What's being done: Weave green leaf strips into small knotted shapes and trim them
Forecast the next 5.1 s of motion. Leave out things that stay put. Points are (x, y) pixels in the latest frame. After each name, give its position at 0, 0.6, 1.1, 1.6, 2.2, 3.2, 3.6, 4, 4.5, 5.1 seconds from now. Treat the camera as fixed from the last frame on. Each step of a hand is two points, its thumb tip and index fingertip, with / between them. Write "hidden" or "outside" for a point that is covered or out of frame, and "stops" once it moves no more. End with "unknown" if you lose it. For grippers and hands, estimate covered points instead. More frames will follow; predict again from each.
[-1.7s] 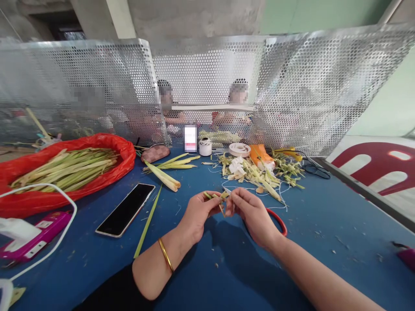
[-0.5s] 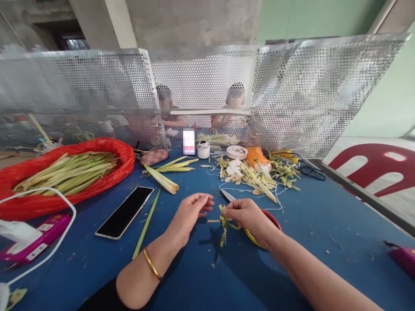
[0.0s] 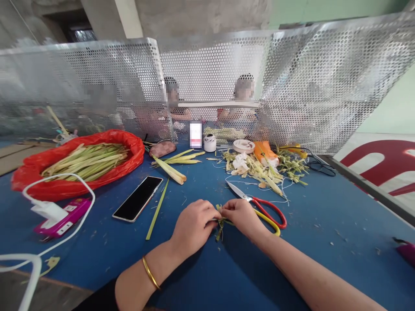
small woven green leaf figure: (220, 223) (222, 225) (222, 225) (221, 226) (220, 223) (217, 229) (218, 231) (219, 234) (219, 233) (221, 229)
left hand: (215, 221)/(221, 222) (224, 221)/(222, 225) (220, 214)/(218, 218) (219, 224)/(220, 222) (216, 206)/(214, 210) (219, 210)/(220, 211) (223, 215)/(223, 218) (224, 221)/(226, 226) (230, 215)/(227, 221) (228, 212)/(226, 216)
right hand: (220, 211)/(225, 218) (223, 212)/(223, 218) (223, 213)/(224, 218) (222, 213)/(223, 218) (220, 212)/(223, 220) (228, 220)/(226, 221) (225, 213)/(229, 217) (220, 200)/(227, 209) (229, 207)/(229, 209) (227, 216)/(229, 222)

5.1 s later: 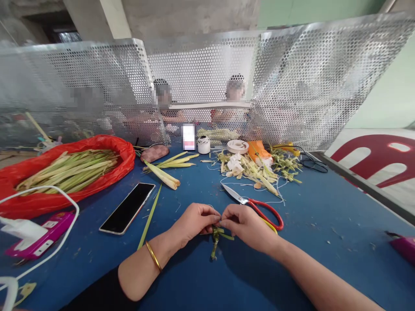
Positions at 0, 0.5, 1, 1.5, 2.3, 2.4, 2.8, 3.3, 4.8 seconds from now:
left hand: (223, 218)/(222, 221) (216, 225)/(219, 227) (212, 219)/(216, 225) (212, 217)/(214, 224) (206, 221)/(203, 225) (205, 221)/(204, 225) (214, 212)/(211, 217) (214, 215)/(212, 222) (219, 218)/(216, 221)
right hand: (223, 221)/(225, 228) (226, 220)/(217, 213) (224, 223)/(214, 221) (226, 218)/(222, 221) (228, 227)/(231, 232) (221, 224)/(225, 229) (216, 222)/(222, 227) (220, 224)/(223, 230) (221, 224)/(219, 225)

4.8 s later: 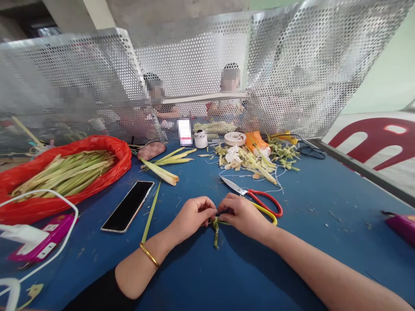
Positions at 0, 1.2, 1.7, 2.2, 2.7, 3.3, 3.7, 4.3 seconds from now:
small woven green leaf figure: (216, 225) (214, 224) (213, 224) (216, 222) (215, 223) (215, 216) stops
left hand: (218, 210)/(215, 213) (210, 213)/(213, 215) (210, 208)/(211, 212) (209, 208)/(211, 213) (209, 207)/(212, 211) (208, 207)/(211, 212) (209, 209)/(212, 213) (202, 205)/(205, 211)
right hand: (221, 216)/(219, 217) (220, 209)/(210, 208) (219, 210)/(210, 209) (220, 210)/(217, 214) (217, 210)/(213, 213) (222, 209)/(221, 210) (222, 202)/(224, 206) (218, 209)/(223, 215)

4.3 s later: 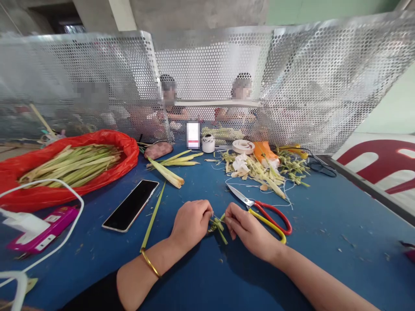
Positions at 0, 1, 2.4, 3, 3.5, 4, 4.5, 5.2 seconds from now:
small woven green leaf figure: (218, 225) (215, 235) (223, 207) (208, 191) (201, 183) (197, 181) (207, 186) (211, 190)
scissors with red and yellow handles: (257, 210) (257, 210) (257, 210) (255, 210) (248, 204) (243, 202) (238, 211) (239, 211)
left hand: (208, 212)/(210, 219) (220, 217)/(218, 224) (229, 202)/(229, 209) (211, 188)/(210, 195) (203, 179)/(204, 183) (200, 176)/(202, 181) (208, 182)/(211, 187) (212, 188)/(216, 193)
right hand: (225, 219)/(230, 226) (227, 225)/(230, 232) (239, 193)/(239, 201) (261, 216)/(257, 210) (249, 213)/(240, 200) (237, 222)/(231, 194) (232, 224)/(228, 206) (231, 220)/(230, 207)

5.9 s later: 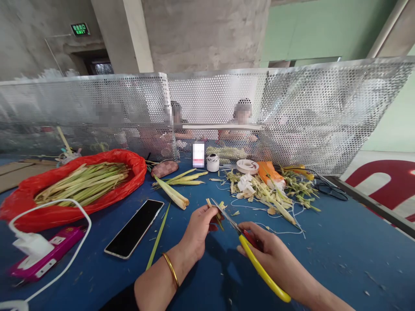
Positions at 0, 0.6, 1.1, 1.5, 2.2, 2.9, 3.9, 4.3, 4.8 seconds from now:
small woven green leaf figure: (217, 213) (209, 201) (197, 195) (197, 194) (195, 193) (194, 193) (196, 195) (203, 198) (224, 210)
scissors with red and yellow handles: (246, 239) (258, 229) (251, 236) (262, 228) (257, 223) (253, 219) (241, 199) (268, 207) (260, 231)
left hand: (219, 209)/(222, 213) (210, 199)/(213, 197) (197, 191)/(200, 190) (195, 190)/(198, 189) (193, 191)/(196, 189) (193, 190)/(195, 188) (194, 191)/(196, 190) (202, 194)/(205, 194) (224, 208)/(224, 205)
right hand: (236, 244)/(236, 233) (256, 236)/(249, 221) (243, 242)/(239, 234) (253, 232)/(250, 230) unknown

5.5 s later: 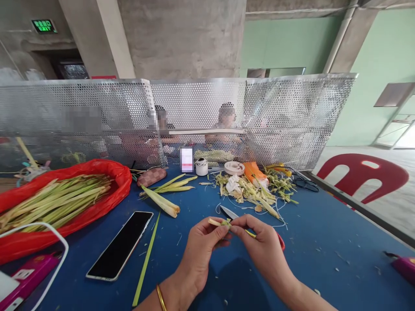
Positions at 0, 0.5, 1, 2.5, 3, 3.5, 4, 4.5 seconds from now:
small woven green leaf figure: (224, 224) (226, 226) (226, 226) (207, 208) (204, 206) (205, 208) stops
scissors with red and yellow handles: (250, 228) (250, 228) (250, 228) (251, 229) (253, 238) (248, 243) (246, 245) (245, 246)
left hand: (230, 224)/(226, 223) (232, 227)/(230, 227) (231, 228)/(229, 227) (213, 210)/(211, 213) (210, 208)/(207, 214) (211, 211)/(209, 216) (208, 209)/(208, 214) (207, 211)/(209, 215)
right hand: (232, 224)/(230, 228) (233, 226)/(232, 233) (234, 226)/(232, 233) (265, 237)/(247, 214) (250, 255)/(240, 224) (242, 254)/(235, 229) (240, 255)/(232, 233) (239, 257)/(232, 234)

